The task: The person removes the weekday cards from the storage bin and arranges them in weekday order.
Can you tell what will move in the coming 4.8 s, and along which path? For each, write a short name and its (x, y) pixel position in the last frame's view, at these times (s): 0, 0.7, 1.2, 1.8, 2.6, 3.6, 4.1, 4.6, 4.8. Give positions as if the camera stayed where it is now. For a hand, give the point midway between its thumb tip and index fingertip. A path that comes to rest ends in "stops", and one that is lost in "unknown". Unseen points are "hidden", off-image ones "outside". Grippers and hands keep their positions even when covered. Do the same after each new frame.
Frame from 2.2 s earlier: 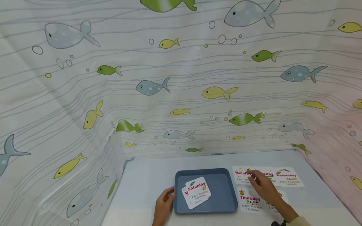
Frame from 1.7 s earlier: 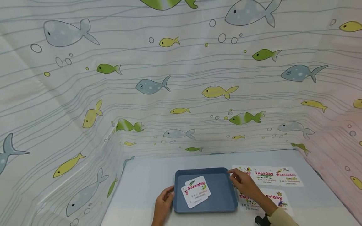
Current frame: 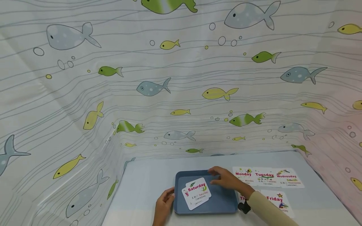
right hand: (205, 179) (199, 183) (198, 184) (197, 186) (196, 191) (195, 188) (196, 189) (195, 186) (195, 184)

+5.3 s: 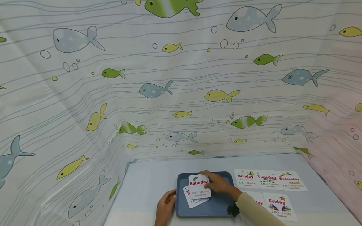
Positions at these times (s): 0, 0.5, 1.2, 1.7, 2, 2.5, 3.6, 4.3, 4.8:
Saturday card: (200, 186) (203, 185) (216, 186) (228, 188) (237, 187) (255, 189) (294, 203) (303, 206) (304, 205)
right hand: (197, 181) (201, 179) (215, 180) (227, 182) (236, 181) (254, 183) (294, 196) (302, 197) (302, 198)

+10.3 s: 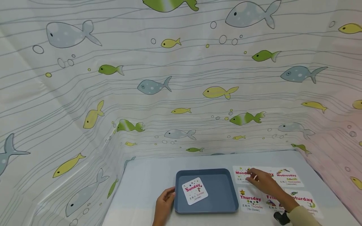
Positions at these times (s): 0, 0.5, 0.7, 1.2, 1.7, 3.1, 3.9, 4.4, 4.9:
right hand: (243, 179) (227, 177) (220, 177) (211, 178) (203, 180) (192, 190) (191, 193) (191, 192) (192, 190)

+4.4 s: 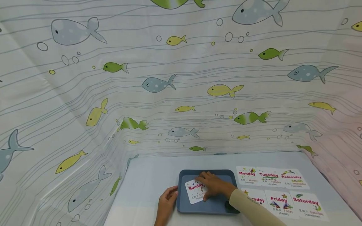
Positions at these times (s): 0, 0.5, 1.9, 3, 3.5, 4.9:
Sunday card: (197, 190) (198, 189) (201, 186) (216, 188) (230, 191) (261, 214)
right hand: (194, 191) (195, 189) (198, 181) (214, 182) (228, 184) (260, 211)

